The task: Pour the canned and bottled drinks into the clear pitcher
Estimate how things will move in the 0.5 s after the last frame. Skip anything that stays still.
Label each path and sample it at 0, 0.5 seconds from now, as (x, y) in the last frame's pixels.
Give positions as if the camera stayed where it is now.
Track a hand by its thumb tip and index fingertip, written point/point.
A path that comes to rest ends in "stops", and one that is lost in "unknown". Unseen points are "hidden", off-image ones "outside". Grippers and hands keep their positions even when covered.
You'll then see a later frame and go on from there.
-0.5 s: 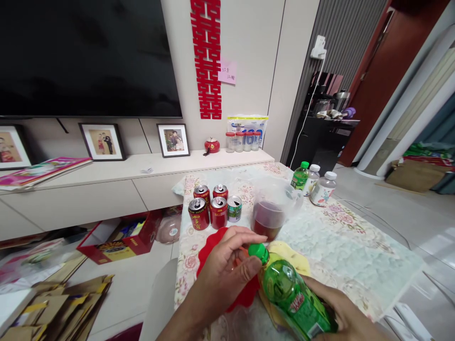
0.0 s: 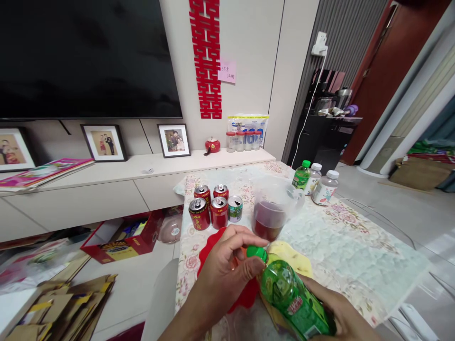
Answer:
green tea bottle: (291, 298) (286, 290)
green bottle cap: (257, 253) (253, 242)
left hand: (264, 255)/(267, 246) (254, 249)/(249, 219)
right hand: outside/(273, 278) (293, 335)/(269, 265)

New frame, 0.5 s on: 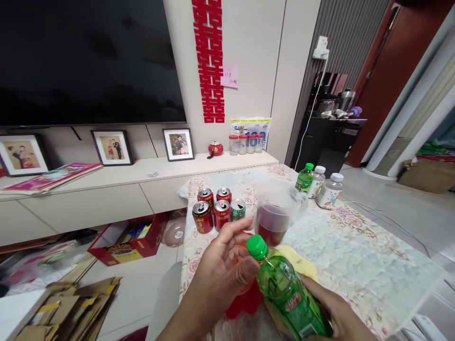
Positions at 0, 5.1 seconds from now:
green tea bottle: (290, 296) (236, 182)
green bottle cap: (256, 246) (235, 165)
left hand: (257, 253)/(252, 223) (303, 266)/(283, 248)

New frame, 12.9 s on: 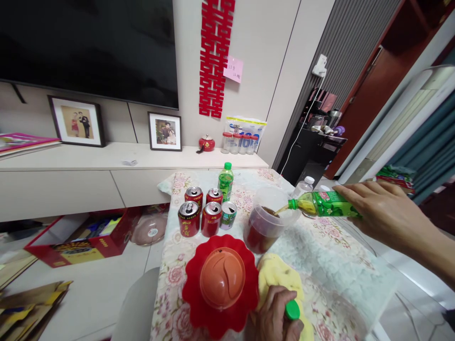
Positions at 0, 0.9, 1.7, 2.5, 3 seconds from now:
green tea bottle: (328, 204) (330, 193) (327, 189) (324, 199) (317, 312)
green bottle cap: (292, 310) (293, 310) (291, 310) (289, 309) (262, 255)
left hand: (296, 324)/(294, 298) (295, 323)/(296, 298) (293, 323)/(294, 296) (287, 332)/(292, 298) (269, 256)/(261, 240)
right hand: (350, 204)/(326, 197) (353, 187)/(323, 181) (343, 182)/(317, 177) (342, 203)/(327, 187) outside/(301, 278)

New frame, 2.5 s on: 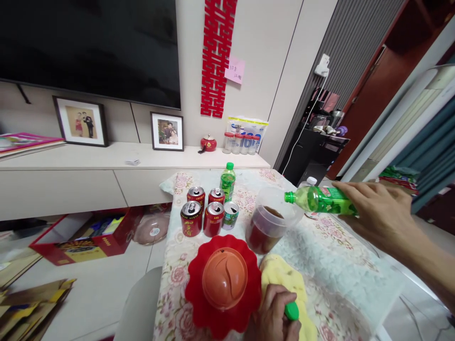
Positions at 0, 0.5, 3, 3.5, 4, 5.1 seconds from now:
green tea bottle: (327, 200) (321, 315) (249, 165) (246, 194) (242, 193) (257, 197)
green bottle cap: (291, 311) (267, 257) (242, 135) (249, 176) (242, 178) (259, 180)
clear bottle with white label: hidden (321, 203) (321, 203) (321, 203) (317, 203) (345, 313)
white bottle cap: hidden (330, 190) (330, 190) (330, 190) (325, 190) (381, 267)
left hand: (290, 334)/(295, 300) (273, 257)/(265, 241) (252, 162)/(242, 145) (248, 193)/(245, 174) (243, 197)/(234, 173) (398, 282)/(385, 249)
right hand: (346, 204)/(330, 188) outside/(304, 280) unknown

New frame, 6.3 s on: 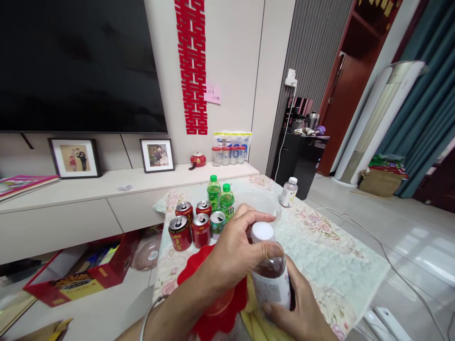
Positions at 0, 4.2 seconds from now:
clear bottle with white label: (271, 277) (281, 197)
right hand: (263, 300)/(259, 250) (310, 192)/(283, 188)

